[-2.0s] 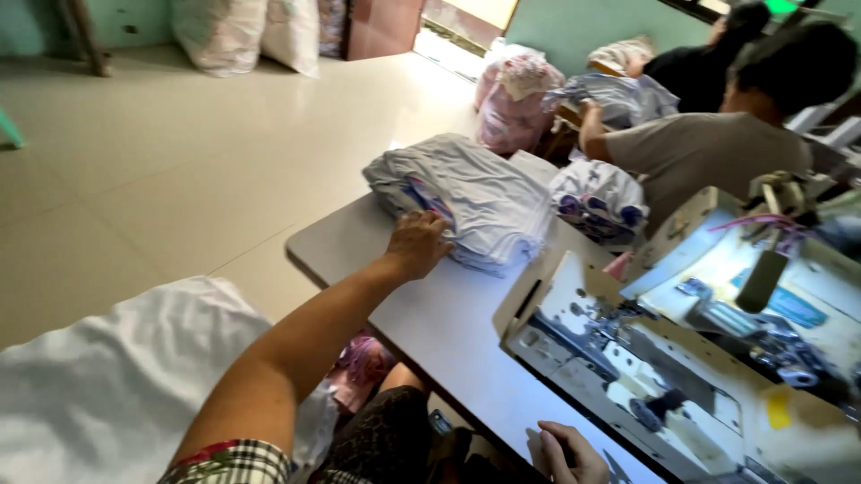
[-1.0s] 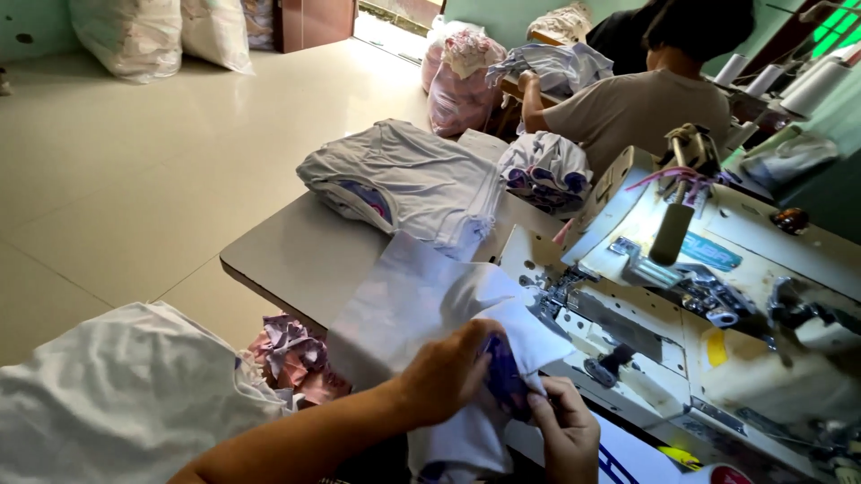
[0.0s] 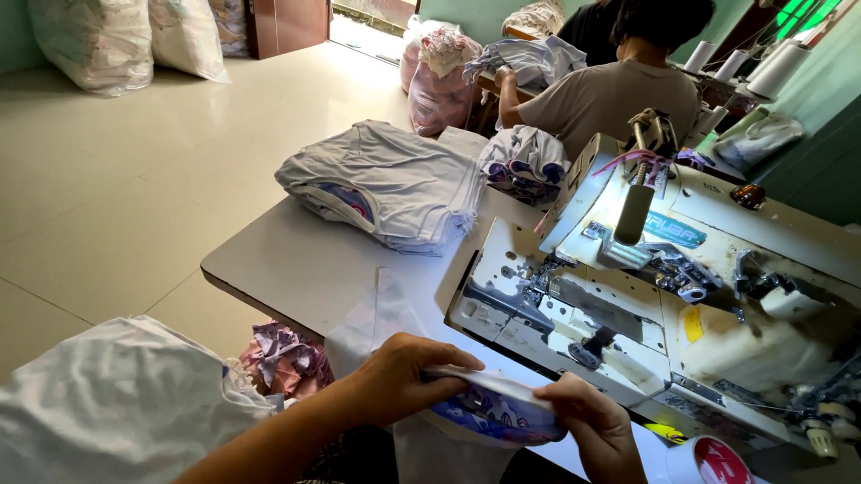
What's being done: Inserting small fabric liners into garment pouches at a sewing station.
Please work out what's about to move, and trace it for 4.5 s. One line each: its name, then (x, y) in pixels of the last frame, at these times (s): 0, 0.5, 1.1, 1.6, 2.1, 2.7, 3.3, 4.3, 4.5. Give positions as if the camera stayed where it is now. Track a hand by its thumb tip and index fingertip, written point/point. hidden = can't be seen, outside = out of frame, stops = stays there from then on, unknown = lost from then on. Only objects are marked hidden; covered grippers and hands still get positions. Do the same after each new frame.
white garment with purple printed lining: (451, 403) (453, 408) (437, 398) (425, 255) (437, 296) (464, 303) (462, 300) (455, 299) (462, 295)
left hand: (464, 383)/(481, 367) (467, 379)/(485, 374) (426, 337)/(433, 344) (505, 195)/(510, 194) (529, 256)/(524, 261) (524, 261)/(534, 259) (535, 253)/(544, 254) (489, 287)/(479, 277) (483, 308)/(465, 295)
right hand: (558, 398)/(537, 392) (545, 388)/(530, 383) (489, 372)/(487, 369) (488, 284)/(477, 269) (519, 317)/(522, 308) (554, 312)/(548, 303) (542, 316)/(533, 308) (525, 320)/(519, 314) (522, 321)/(518, 315)

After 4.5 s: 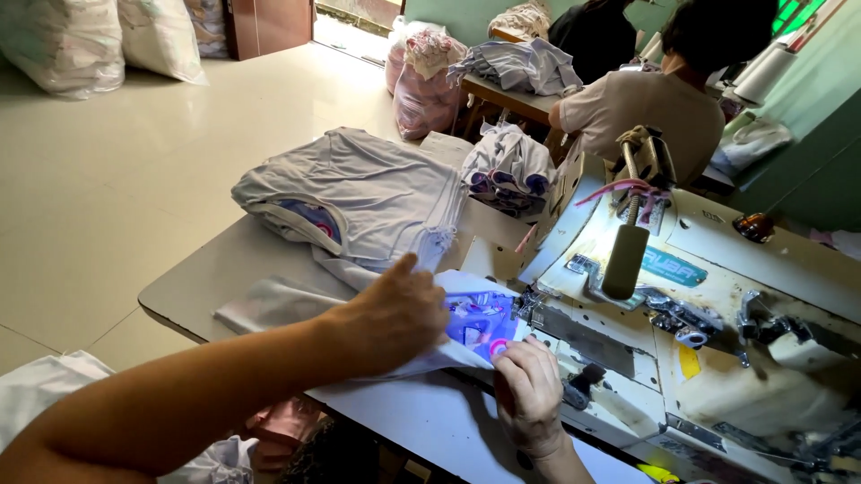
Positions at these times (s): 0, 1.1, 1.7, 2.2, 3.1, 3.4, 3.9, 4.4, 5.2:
white garment with purple printed lining: (430, 336) (405, 354) (407, 342) (397, 323) (409, 327) (413, 338) (416, 334) (401, 334) (422, 311)
left hand: (454, 353)/(434, 338) (500, 348)/(512, 343) (479, 333)/(491, 315) (493, 426)/(472, 416) (483, 393)/(507, 366) (499, 344)/(514, 339) (485, 327)/(491, 319) (507, 411)/(511, 375) (475, 334)/(479, 342)
right hand: (500, 364)/(495, 358) (509, 382)/(510, 377) (503, 359)/(503, 352) (489, 389)/(486, 374) (500, 397)/(510, 388) (508, 358)/(512, 352) (512, 350)/(510, 340) (500, 414)/(507, 367) (512, 378)/(509, 364)

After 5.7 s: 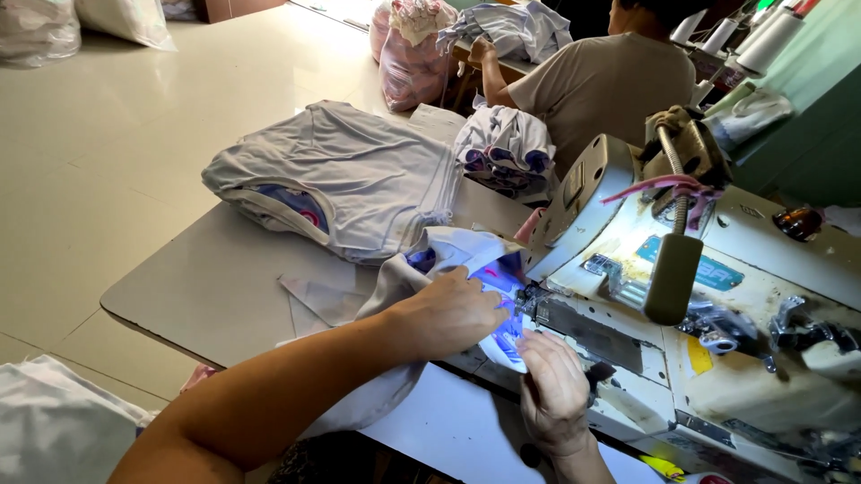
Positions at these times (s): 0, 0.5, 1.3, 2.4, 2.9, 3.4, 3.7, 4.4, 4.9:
white garment with purple printed lining: (417, 309) (412, 307) (435, 329) (437, 348) (429, 334) (434, 344) (446, 334) (442, 364) (443, 354)
left hand: (485, 322)/(492, 320) (489, 299)/(502, 289) (511, 420)/(500, 419) (504, 314)/(513, 291) (507, 285)/(519, 266) (468, 314)/(444, 299) (473, 397)/(444, 395) (501, 363)/(496, 338) (513, 335)/(512, 296)
right hand: (532, 362)/(518, 352) (515, 346)/(514, 335) (501, 390)/(506, 379) (518, 368)/(514, 358) (510, 352)/(509, 340) (515, 362)/(512, 350) (516, 364)/(508, 352) (521, 416)/(523, 408) (508, 378)/(517, 368)

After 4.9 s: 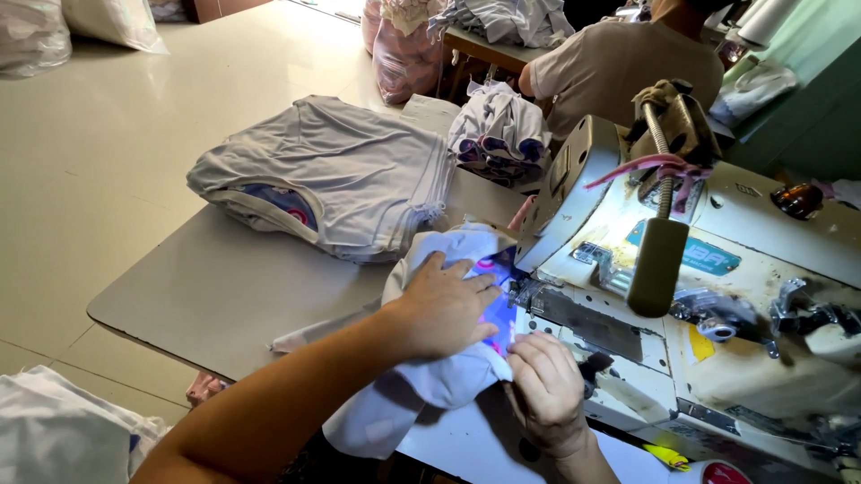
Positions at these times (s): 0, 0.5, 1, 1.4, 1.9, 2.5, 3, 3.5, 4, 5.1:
white garment with purple printed lining: (430, 350) (431, 326) (422, 301) (424, 305) (421, 321) (414, 316) (422, 307) (420, 311) (423, 319) (417, 347)
blue thread snips: hidden hidden hidden (571, 463) (585, 450) (502, 384) (507, 379) (521, 402) (517, 412) (528, 399)
left hand: (503, 327)/(502, 286) (501, 290)/(508, 261) (461, 330)/(474, 316) (504, 345)/(499, 328) (456, 361)/(451, 369) (467, 390)/(446, 392) (461, 347)/(445, 348) (472, 373)/(434, 374) (469, 398)/(450, 406) (486, 437)/(474, 442)
right hand: (497, 372)/(506, 361) (502, 343)/(505, 331) (511, 381)/(520, 354) (572, 483)/(573, 458) (572, 452)/(574, 425) (496, 381)/(501, 353) (502, 383)/(507, 359) (514, 404)/(521, 375) (501, 410)/(515, 375) (503, 395)/(491, 380)

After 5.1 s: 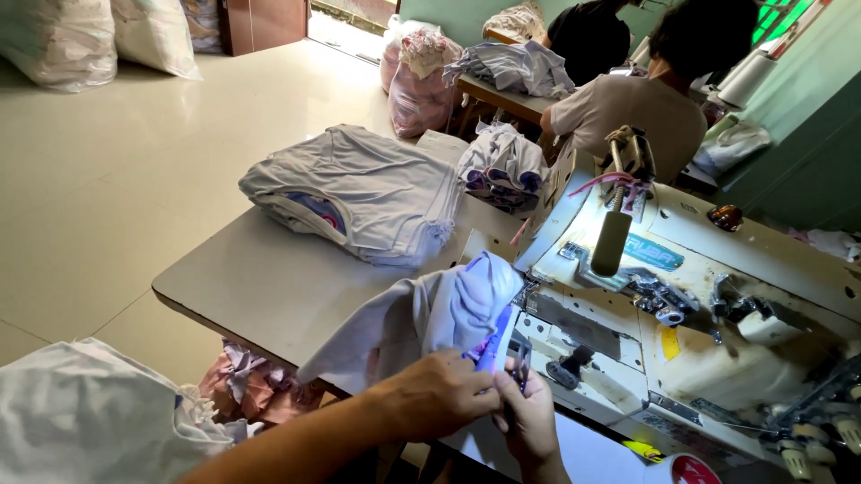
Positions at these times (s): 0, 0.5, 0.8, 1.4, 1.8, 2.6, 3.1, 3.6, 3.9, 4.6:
white garment with purple printed lining: (430, 325) (431, 320) (433, 319) (435, 314) (439, 306) (434, 308) (438, 329) (445, 321) (443, 319) (446, 299)
blue thread snips: (521, 372) (515, 377) (524, 390) (532, 423) (528, 416) stops
left hand: (486, 392)/(477, 395) (478, 353)/(487, 338) (478, 352)/(487, 337) (487, 342)/(496, 339) (486, 324)/(487, 333) (510, 372)/(507, 361) (480, 305)/(490, 304) (476, 319)/(472, 329) (483, 301)/(482, 308) (481, 342)/(492, 335)
right hand: (500, 372)/(490, 362) (498, 375)/(503, 350) (508, 389)/(514, 373) (512, 426)/(517, 402) (524, 400)/(525, 380) (515, 357)/(510, 344) (496, 370)/(494, 360) (510, 371)/(508, 363) (509, 342)/(503, 334) (500, 352)/(501, 350)

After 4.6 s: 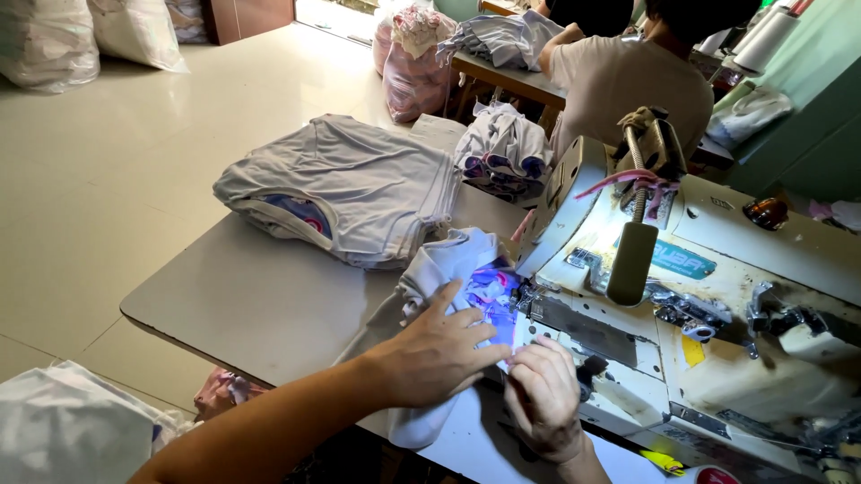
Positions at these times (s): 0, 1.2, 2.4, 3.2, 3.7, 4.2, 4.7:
white garment with purple printed lining: (444, 316) (431, 303) (434, 318) (407, 342) (409, 346) (388, 417) outside
blue thread snips: (534, 454) (534, 454) (534, 445) (509, 338) (501, 331) (558, 432) (550, 461)
left hand: (485, 366)/(497, 356) (529, 297)/(551, 272) (481, 283)/(489, 250) (480, 324)/(480, 310) (485, 328)/(485, 309) (440, 315)/(432, 343) outside
right hand: (506, 375)/(507, 373) (516, 347)/(511, 335) (527, 437)/(528, 417) (511, 352)/(521, 330) (502, 341)/(507, 331) (540, 426)/(549, 396) (542, 462)/(546, 431)

